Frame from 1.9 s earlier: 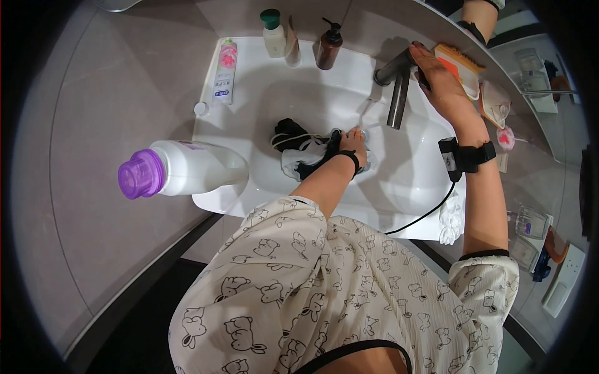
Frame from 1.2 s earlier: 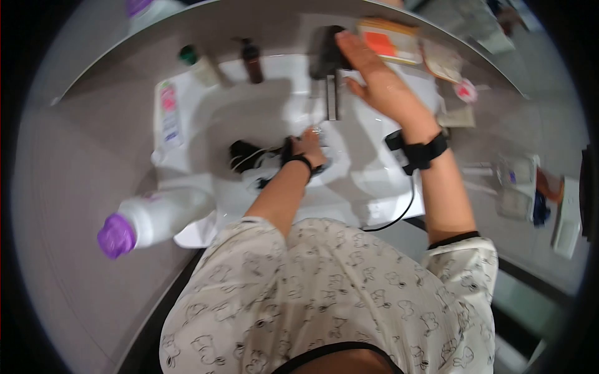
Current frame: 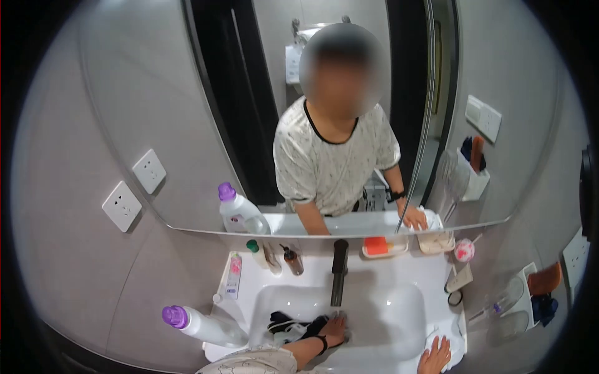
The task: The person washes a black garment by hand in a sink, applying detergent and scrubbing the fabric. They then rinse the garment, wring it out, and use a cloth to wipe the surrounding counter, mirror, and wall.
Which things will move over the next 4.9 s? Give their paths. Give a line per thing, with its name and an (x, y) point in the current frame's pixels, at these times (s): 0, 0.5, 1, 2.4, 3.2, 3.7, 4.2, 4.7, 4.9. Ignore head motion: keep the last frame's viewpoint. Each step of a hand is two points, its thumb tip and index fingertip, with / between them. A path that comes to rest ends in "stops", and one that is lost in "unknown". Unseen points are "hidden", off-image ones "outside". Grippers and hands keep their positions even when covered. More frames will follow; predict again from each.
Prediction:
crumpled white cloth: (446, 344) hidden hidden hidden hidden (561, 263) outside (452, 343) (452, 342)

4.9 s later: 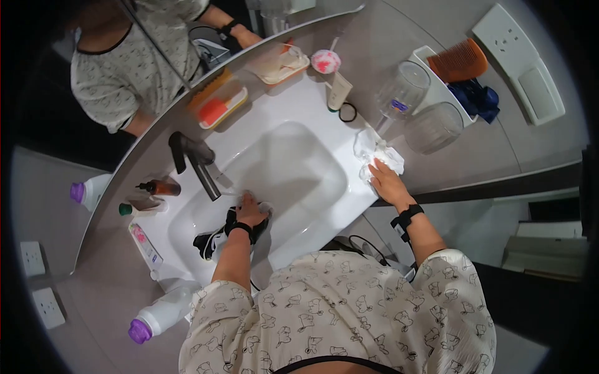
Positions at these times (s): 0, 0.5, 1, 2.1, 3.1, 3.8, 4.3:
right hand: (373, 181)/(371, 165) (364, 195)/(362, 176) (209, 163)/(185, 137) (184, 164)/(168, 151) stops

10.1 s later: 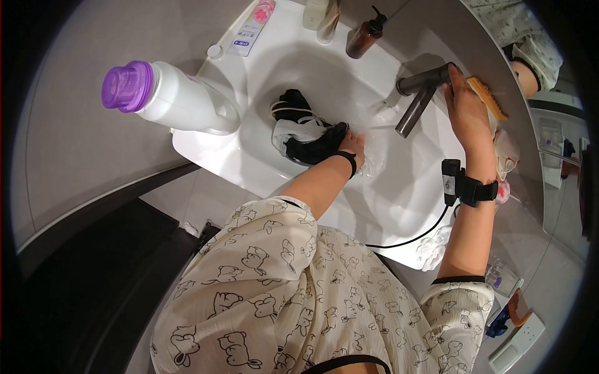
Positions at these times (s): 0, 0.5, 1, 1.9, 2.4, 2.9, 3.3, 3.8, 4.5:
left hand: (357, 152)/(361, 140) (358, 153)/(362, 141) (358, 152)/(362, 141) (357, 151)/(362, 139) (357, 153)/(362, 139) (357, 152)/(363, 139) (357, 153)/(361, 142) (358, 154)/(360, 141) (339, 164)/(337, 139)

